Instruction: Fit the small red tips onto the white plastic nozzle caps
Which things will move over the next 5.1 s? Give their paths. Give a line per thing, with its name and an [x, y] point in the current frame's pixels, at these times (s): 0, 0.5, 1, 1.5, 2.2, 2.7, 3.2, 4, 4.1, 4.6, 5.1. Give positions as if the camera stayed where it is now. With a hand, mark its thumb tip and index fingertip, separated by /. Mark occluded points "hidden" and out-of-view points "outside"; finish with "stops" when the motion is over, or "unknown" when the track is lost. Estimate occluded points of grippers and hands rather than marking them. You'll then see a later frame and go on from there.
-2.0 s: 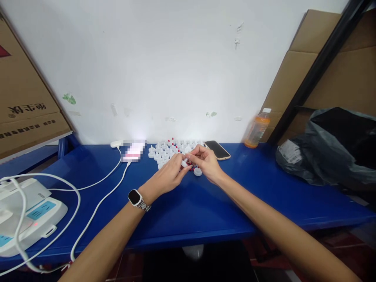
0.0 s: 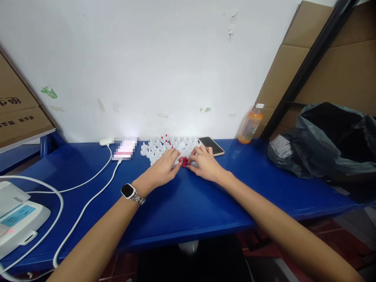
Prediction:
white plastic nozzle cap: [177, 161] [180, 161] [182, 162] [185, 164] hidden hidden hidden hidden hidden hidden hidden
white plastic nozzle cap: hidden hidden hidden hidden [189, 155] [176, 156] [173, 156] [181, 159] [182, 158] [184, 155] [196, 154]
left hand: [182, 163]/[181, 164] [185, 164]/[186, 163] [187, 167]/[187, 152] [191, 170]/[190, 151] [177, 155]/[179, 157] [181, 160]/[180, 157] [178, 159]/[177, 157] [188, 162]/[188, 154] [189, 162]/[189, 154] [189, 158]/[188, 151] [180, 156]/[179, 143]
right hand: [187, 166]/[190, 166] [186, 156]/[183, 156] [186, 156]/[188, 158] [189, 159]/[193, 161] [189, 152]/[190, 151] [182, 155]/[182, 156] [183, 162]/[184, 163] [184, 150]/[190, 153] [184, 150]/[190, 152] [185, 147]/[191, 151] [192, 147]/[194, 148]

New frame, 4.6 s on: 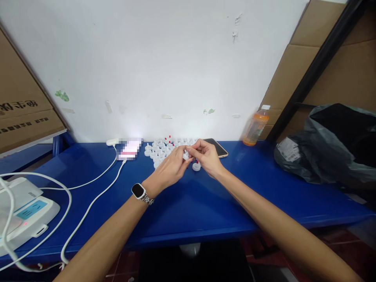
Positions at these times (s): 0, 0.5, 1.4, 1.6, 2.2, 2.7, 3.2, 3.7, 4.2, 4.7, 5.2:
white plastic nozzle cap: [186, 156] [198, 156] hidden hidden hidden hidden hidden hidden hidden hidden hidden
white plastic nozzle cap: hidden hidden [197, 152] [183, 156] [177, 159] [184, 157] [184, 157] [184, 156] [186, 158] [186, 164] hidden
left hand: [192, 160]/[191, 153] [182, 157]/[182, 144] [184, 159]/[183, 153] [186, 161]/[185, 153] [183, 161]/[183, 159] [188, 161]/[186, 162] [188, 160]/[186, 161] [188, 161]/[184, 162] [189, 161]/[185, 165] [183, 155]/[183, 153] [182, 155]/[180, 161]
right hand: [187, 148]/[193, 152] [195, 148]/[197, 150] [199, 149]/[198, 150] [189, 150]/[188, 152] [187, 164]/[188, 166] [187, 148]/[188, 150] [185, 148]/[188, 151] [187, 147]/[190, 150] [185, 148]/[192, 154] [186, 159]/[192, 160] [191, 155]/[193, 154]

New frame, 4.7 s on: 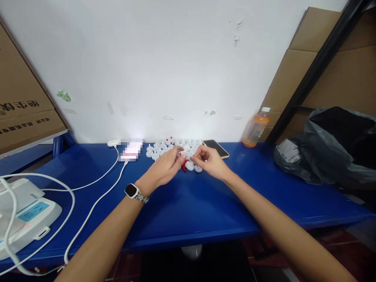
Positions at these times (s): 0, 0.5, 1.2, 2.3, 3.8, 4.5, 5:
left hand: [187, 156]/[186, 154] [185, 156]/[183, 162] [184, 160]/[183, 159] [191, 165]/[189, 164] [174, 157]/[174, 159] [177, 158]/[176, 160] [183, 159]/[182, 149]
right hand: [190, 160]/[196, 161] [193, 156]/[196, 155] [185, 156]/[185, 160] [186, 150]/[189, 154] [187, 152]/[187, 152] [183, 148]/[184, 148] [182, 148]/[184, 151]

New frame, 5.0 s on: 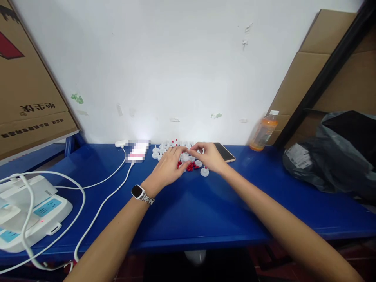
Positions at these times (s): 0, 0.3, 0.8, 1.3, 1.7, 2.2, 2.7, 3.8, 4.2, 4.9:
white plastic nozzle cap: [185, 157] [184, 158] [185, 157] [191, 160] [191, 159] [195, 161] [193, 167] hidden hidden hidden
small red tip: hidden hidden hidden hidden hidden hidden hidden hidden [179, 179] [179, 171]
left hand: [189, 162]/[188, 152] [188, 159]/[188, 157] [189, 160]/[189, 159] [195, 165]/[195, 159] [195, 164]/[196, 156] [201, 166]/[201, 151] [189, 158]/[189, 154] [181, 163]/[180, 158] [176, 157]/[177, 155] [177, 157]/[178, 156]
right hand: [189, 150]/[190, 153] [192, 166]/[194, 166] [193, 163]/[195, 164] [194, 153]/[197, 155] [195, 151]/[199, 154] [197, 152]/[202, 157] [192, 159]/[198, 162] [183, 155]/[182, 157] [179, 178]/[181, 175] [181, 171]/[180, 171]

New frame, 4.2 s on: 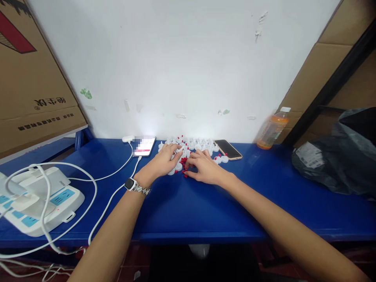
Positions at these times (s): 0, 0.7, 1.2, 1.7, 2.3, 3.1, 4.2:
white plastic nozzle cap: [178, 154] [179, 152] [189, 155] [192, 154] hidden hidden hidden
white plastic nozzle cap: hidden hidden hidden hidden [178, 166] [181, 158] [185, 156]
small red tip: [186, 175] [186, 166] [193, 151] hidden hidden hidden hidden
left hand: [183, 152]/[183, 151] [184, 152]/[184, 152] [195, 159]/[191, 156] [198, 159]/[197, 152] [181, 162]/[179, 159] [183, 153]/[182, 154] [187, 141]/[184, 150]
right hand: [185, 173]/[188, 171] [188, 166]/[187, 167] [194, 149]/[198, 152] [194, 145]/[201, 150] [197, 168]/[199, 169] [189, 167]/[190, 169] [187, 151]/[194, 157]

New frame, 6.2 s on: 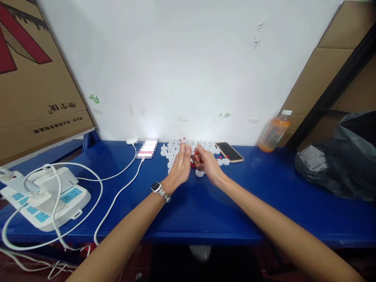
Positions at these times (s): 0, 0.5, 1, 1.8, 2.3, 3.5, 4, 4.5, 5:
white plastic nozzle cap: hidden hidden hidden [172, 172] [184, 154] [187, 156] [190, 157] hidden hidden
right hand: [197, 143]/[198, 162] [194, 148]/[196, 160] [194, 148]/[197, 158] [186, 174]/[186, 171] [190, 156]/[190, 158] [190, 150]/[196, 158] [188, 151]/[195, 158] [190, 169]/[193, 169] [178, 179]/[179, 179]

